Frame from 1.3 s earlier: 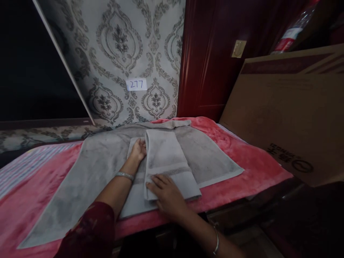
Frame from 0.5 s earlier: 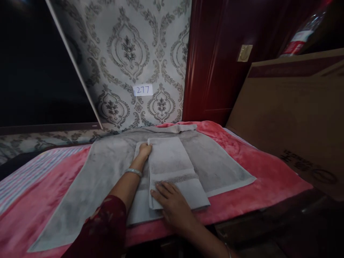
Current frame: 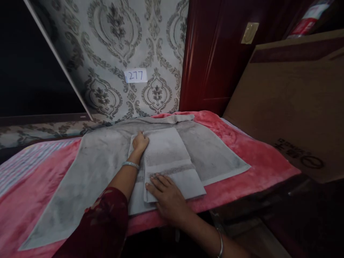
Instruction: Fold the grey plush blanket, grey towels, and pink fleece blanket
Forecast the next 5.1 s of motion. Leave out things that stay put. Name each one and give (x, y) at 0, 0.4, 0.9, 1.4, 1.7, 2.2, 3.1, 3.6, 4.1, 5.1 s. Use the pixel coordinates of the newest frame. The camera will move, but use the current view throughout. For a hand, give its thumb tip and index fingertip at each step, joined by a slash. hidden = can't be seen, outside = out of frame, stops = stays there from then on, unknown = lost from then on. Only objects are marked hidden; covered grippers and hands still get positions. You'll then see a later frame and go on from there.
left hand: (146, 139)/(143, 134) (145, 139)/(143, 132) (149, 138)/(148, 129) (152, 146)/(154, 139) (152, 146)/(153, 139) (158, 157)/(162, 153) (166, 190)/(177, 174) (167, 190)/(176, 185) (168, 190)/(176, 183) (165, 193)/(175, 172)
right hand: (155, 203)/(144, 188) (171, 159)/(174, 143) (162, 156)/(161, 146) (153, 177)/(149, 161) (152, 207)/(144, 182) (168, 164)/(159, 159) (159, 136)/(156, 132) (150, 163)/(142, 159) (143, 142)/(139, 137) (165, 138)/(162, 134)

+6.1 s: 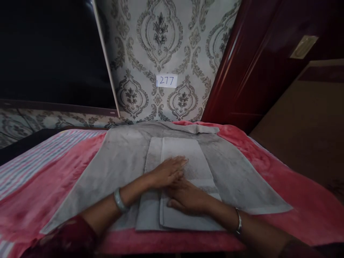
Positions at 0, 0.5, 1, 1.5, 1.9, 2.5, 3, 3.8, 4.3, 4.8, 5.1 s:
folded grey towel with stripe: (179, 175) (179, 175) (179, 175) (179, 175) (179, 175) (179, 175) (186, 177) (205, 205) (199, 165) (180, 174) (182, 176)
left hand: (183, 175)/(189, 162) (173, 144)/(171, 138) (179, 150)/(179, 142) (179, 169)/(184, 158) (141, 186)/(162, 183) (150, 204)/(167, 198) (165, 199)/(175, 188) (162, 171)/(163, 159) (145, 140)/(146, 136) unknown
right hand: (166, 208)/(158, 189) (166, 204)/(155, 184) (166, 204)/(157, 185) outside/(159, 220) (227, 197)/(215, 182) (225, 202)/(208, 190) (171, 223)/(166, 186) outside/(291, 236) (241, 149)/(234, 146) (210, 162)/(209, 159) (211, 163)/(209, 156)

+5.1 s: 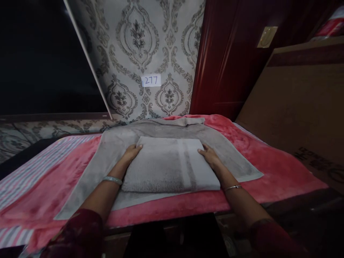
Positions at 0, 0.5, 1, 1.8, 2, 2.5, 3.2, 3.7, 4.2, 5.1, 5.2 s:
left hand: (143, 146)/(141, 149) (165, 149)/(161, 140) (161, 149)/(156, 142) (169, 176)/(163, 159) (169, 180)/(164, 162) (169, 178)/(165, 161) (151, 176)/(148, 161) (151, 174)/(151, 161) (179, 191)/(176, 171) (171, 152)/(170, 144) (169, 152)/(167, 144)
right hand: (197, 150)/(197, 145) (179, 146)/(180, 138) (177, 150)/(179, 143) (168, 155)/(163, 148) (168, 151)/(165, 144) (172, 143)/(172, 138) (169, 169)/(167, 158) (187, 160)/(181, 152) (186, 171)/(183, 161) (176, 153)/(175, 145) (176, 155)/(175, 147)

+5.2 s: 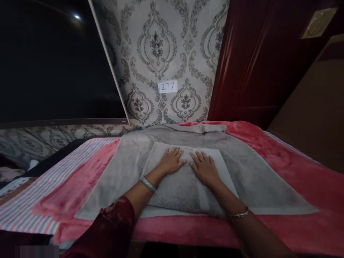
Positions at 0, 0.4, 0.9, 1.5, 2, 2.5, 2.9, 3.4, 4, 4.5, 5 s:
left hand: (184, 161)/(181, 151) (162, 149)/(161, 143) (154, 150)/(153, 150) (156, 151)/(153, 150) (156, 152)/(153, 144) (158, 142)/(155, 143) (156, 142)/(154, 143) (155, 142)/(153, 142) (175, 153)/(175, 147) (153, 161)/(153, 155) (151, 164)/(148, 160)
right hand: (191, 164)/(190, 155) (190, 163)/(190, 154) (206, 156)/(207, 149) (219, 158)/(219, 156) (220, 153)/(220, 151) (213, 148)/(216, 149) (218, 148)/(220, 148) (220, 150)/(219, 148) (187, 158)/(186, 150) (196, 157)/(195, 149) (219, 163)/(221, 158)

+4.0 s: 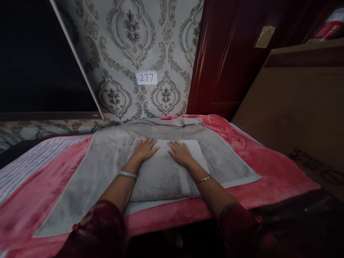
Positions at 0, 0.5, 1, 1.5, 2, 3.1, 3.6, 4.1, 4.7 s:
folded grey towel with stripe: (166, 167) (166, 167) (168, 165) (169, 158) (176, 165) (165, 176) (165, 175) (165, 169) (166, 171)
left hand: (158, 148)/(157, 142) (134, 159)/(134, 152) (133, 162)/(129, 158) (134, 142)/(136, 131) (137, 143)/(139, 139) (138, 160)/(139, 159) (141, 150)/(141, 147) (142, 144)/(140, 137) (152, 150)/(154, 144)
right hand: (169, 151)/(168, 144) (177, 150)/(176, 142) (197, 153)/(198, 148) (205, 144)/(203, 136) (209, 180)/(207, 170) (209, 170)/(204, 164) (184, 149)/(183, 146) unknown

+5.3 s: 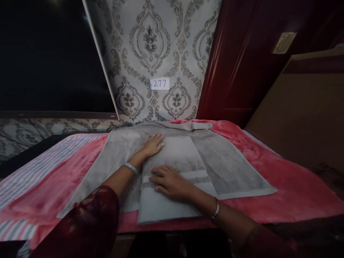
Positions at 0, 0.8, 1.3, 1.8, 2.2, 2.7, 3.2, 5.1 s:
left hand: (164, 145)/(165, 138) (171, 145)/(172, 139) (175, 180)/(180, 167) (176, 186)/(187, 176) (177, 187)/(185, 178) (169, 198)/(173, 195) (166, 211)/(177, 194) (148, 166)/(150, 163)
right hand: (154, 192)/(148, 181) (158, 205)/(149, 185) (180, 158)/(173, 154) (179, 145)/(177, 139) (181, 144)/(180, 139) (152, 168)/(144, 163) (149, 150)/(145, 145) (200, 166)/(196, 162)

